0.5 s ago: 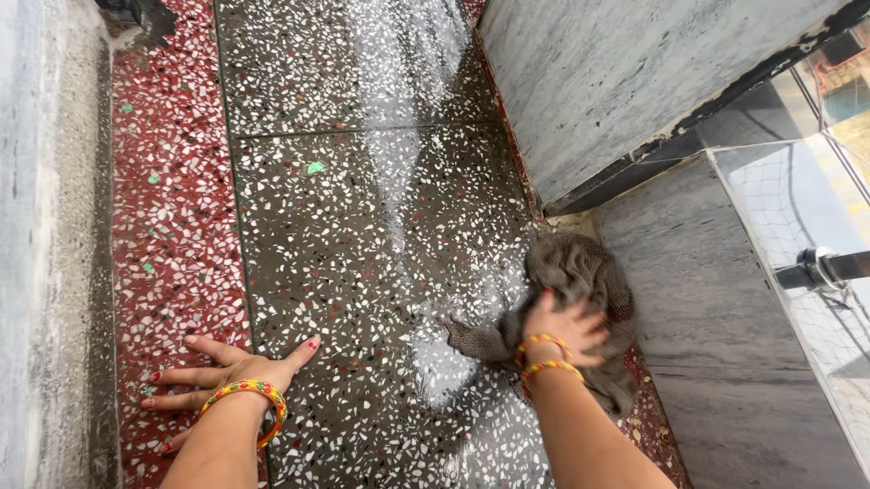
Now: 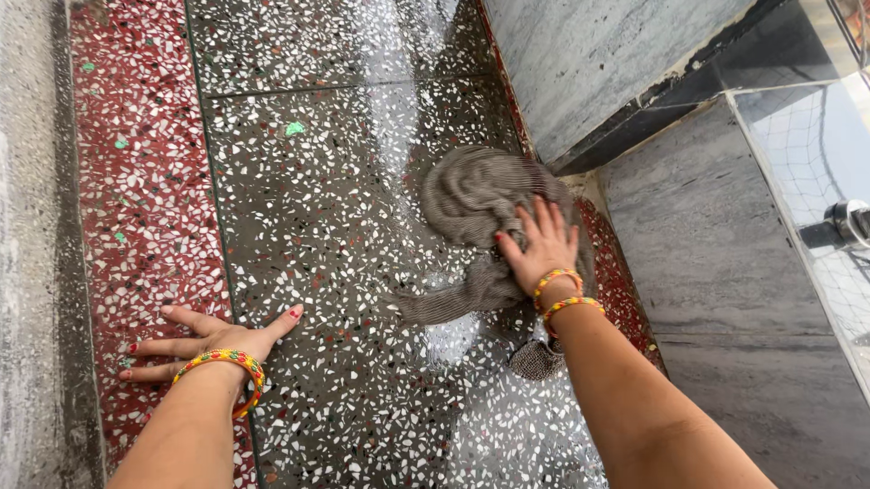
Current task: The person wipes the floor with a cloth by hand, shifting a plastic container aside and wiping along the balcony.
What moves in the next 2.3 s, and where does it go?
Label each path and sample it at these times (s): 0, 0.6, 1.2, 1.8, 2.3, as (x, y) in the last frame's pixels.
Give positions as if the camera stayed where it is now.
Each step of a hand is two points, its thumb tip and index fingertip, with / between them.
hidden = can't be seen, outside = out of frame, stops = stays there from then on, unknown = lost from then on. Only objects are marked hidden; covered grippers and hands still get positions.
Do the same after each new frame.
grey-brown knitted cloth: (496, 228) (518, 287) (460, 379) (519, 346) (519, 346)
left hand: (303, 316)/(160, 306) (300, 304)/(157, 304) (283, 305)/(158, 312) (491, 302)/(430, 246) (493, 309)/(432, 254)
right hand: (496, 241)/(515, 209) (470, 296)/(502, 272) (495, 426)/(482, 375) (627, 392)/(688, 411) (645, 335)/(690, 361)

